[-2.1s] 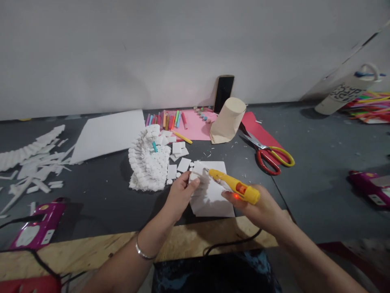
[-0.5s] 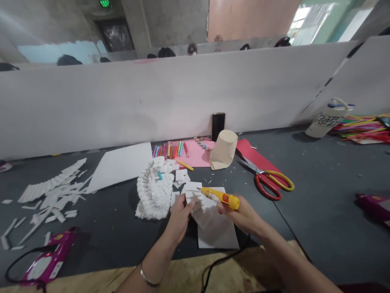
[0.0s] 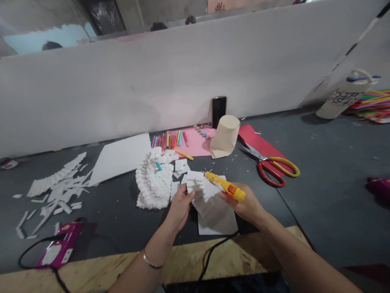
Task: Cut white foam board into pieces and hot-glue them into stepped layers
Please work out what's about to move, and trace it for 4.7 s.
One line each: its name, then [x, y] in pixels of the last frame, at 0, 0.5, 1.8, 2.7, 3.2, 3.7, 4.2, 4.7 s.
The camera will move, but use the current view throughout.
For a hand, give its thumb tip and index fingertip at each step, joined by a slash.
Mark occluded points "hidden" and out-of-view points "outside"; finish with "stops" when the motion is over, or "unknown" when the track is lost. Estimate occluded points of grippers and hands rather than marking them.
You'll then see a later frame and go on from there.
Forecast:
yellow hot glue gun: [227, 187] [225, 184] [236, 174] [227, 168] stops
fan-shaped stepped foam stack: [200, 191] [202, 192] [197, 188] [197, 202] [197, 198] [197, 197] [199, 197] [201, 197]
small white foam rectangle: hidden hidden hidden [181, 166] [198, 152] [211, 169] [210, 173] [209, 176]
left hand: [198, 190]/[197, 182] [199, 190]/[197, 188] [194, 189]/[191, 183] [198, 198]/[198, 189] [199, 193]/[199, 187] [198, 190]/[198, 184] [200, 191]/[200, 185] [202, 194]/[203, 187]
right hand: [217, 193]/[228, 200] [217, 191]/[225, 196] [231, 179]/[236, 174] [190, 165]/[177, 166] [201, 156]/[202, 160] [213, 173]/[205, 162] [216, 173]/[210, 165] [213, 173]/[214, 174]

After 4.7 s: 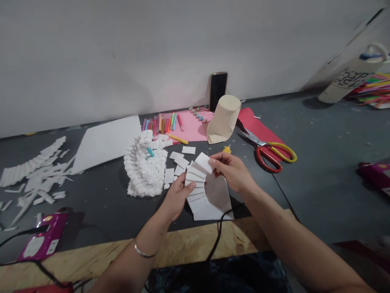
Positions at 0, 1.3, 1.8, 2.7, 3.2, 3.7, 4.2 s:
fan-shaped stepped foam stack: [196, 186] [197, 187] [197, 188] [193, 169] [215, 144] [199, 157] [193, 165]
small white foam rectangle: [204, 163] [202, 166] [208, 156] [193, 149] [223, 124] [205, 137] [196, 144]
left hand: [197, 182]/[198, 175] [199, 184]/[198, 177] [197, 182]/[198, 173] [175, 175]/[177, 165] [171, 180]/[178, 174] [197, 174]/[193, 168] [192, 175]/[193, 171]
right hand: [209, 159]/[210, 160] [206, 162]/[208, 164] [213, 156]/[213, 157] [198, 177]/[202, 180] [218, 153]/[219, 158] [203, 171]/[203, 169] [198, 179]/[198, 176]

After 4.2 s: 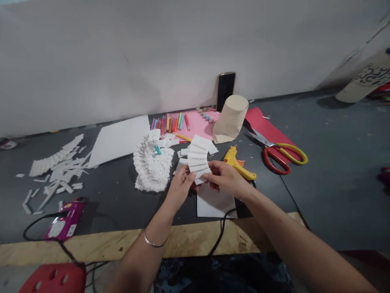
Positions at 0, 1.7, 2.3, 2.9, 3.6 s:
fan-shaped stepped foam stack: [198, 162] [200, 164] [219, 140] [223, 138] [229, 134]
small white foam rectangle: [202, 142] [203, 143] [230, 123] [235, 121] [242, 116]
right hand: [202, 176]/[203, 173] [206, 178]/[209, 175] [218, 156]/[221, 157] [221, 152]/[223, 154] [226, 148]/[228, 151]

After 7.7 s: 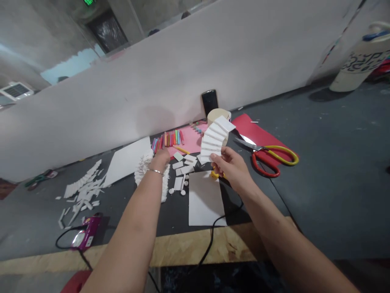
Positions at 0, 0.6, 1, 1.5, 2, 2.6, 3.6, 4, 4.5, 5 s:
fan-shaped stepped foam stack: [213, 142] [213, 142] [214, 143] [215, 141] [208, 148] [189, 176] [171, 180] [167, 180] [173, 179] [172, 177]
small white foam rectangle: [225, 125] [225, 125] [225, 126] [226, 126] [215, 132] [189, 158] [171, 166] [166, 164] [174, 164] [172, 162]
right hand: [211, 154]/[214, 156] [211, 154]/[213, 155] [212, 153]/[214, 154] [211, 155]/[216, 156] [206, 162]/[212, 163] [193, 190]/[198, 185] [221, 225]/[215, 220] [229, 225]/[226, 225] [228, 176]/[228, 175] [216, 179]/[210, 179]

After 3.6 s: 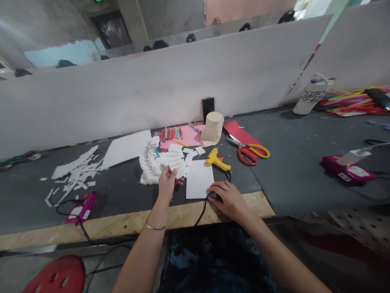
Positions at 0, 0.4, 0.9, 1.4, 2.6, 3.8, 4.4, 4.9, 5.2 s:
fan-shaped stepped foam stack: [174, 160] [170, 160] [176, 160] [174, 159] [148, 166] [141, 169] [142, 168] stops
small white foam rectangle: [175, 148] [171, 147] [177, 147] [175, 147] [140, 153] [135, 157] [136, 155] stops
small white foam disc: [182, 176] [182, 176] [182, 176] [182, 176] [182, 176] [182, 176] [182, 176] [182, 176] [165, 175]
left hand: [178, 169]/[177, 169] [176, 169]/[173, 168] [177, 169]/[173, 167] [177, 167]/[172, 167] [150, 175]/[146, 174] [144, 178]/[143, 177] [145, 177]/[142, 177] stops
right hand: [212, 197]/[208, 194] [218, 197]/[216, 197] [220, 159]/[220, 159] [211, 161]/[206, 162] [180, 172]/[170, 169] [179, 172]/[178, 172] [171, 169]/[171, 169] [172, 185]/[168, 176] [173, 182]/[171, 178]

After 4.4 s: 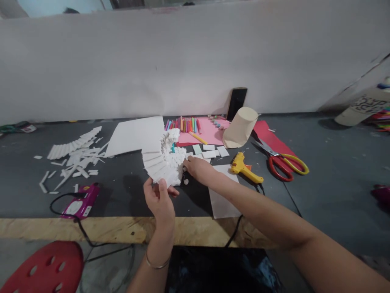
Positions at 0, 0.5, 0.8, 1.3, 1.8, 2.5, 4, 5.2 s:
fan-shaped stepped foam stack: [159, 165] [159, 165] [162, 166] [176, 163] [190, 164] [206, 157] [218, 180] [222, 183]
small white foam rectangle: [152, 147] [153, 148] [155, 148] [175, 146] [193, 149] [213, 144] [224, 166] [226, 163]
small white foam board sheet: [225, 194] [225, 194] [225, 194] [230, 190] [235, 190] [244, 187] stops
small white foam disc: [186, 181] [186, 181] [189, 180] [197, 181] [224, 187] [225, 185] hidden hidden
left hand: [162, 179]/[157, 176] [163, 178]/[158, 175] [166, 178]/[160, 175] [178, 176]/[172, 173] [193, 174]/[187, 171] [206, 166]/[199, 163] [215, 171]/[212, 173] [213, 170]/[209, 176]
right hand: [188, 167]/[187, 167] [189, 187]/[184, 176] [190, 184]/[188, 178] [198, 184]/[194, 179] [224, 191]/[218, 186] [225, 188]/[219, 183] [226, 173]/[230, 180] [230, 166]/[233, 176]

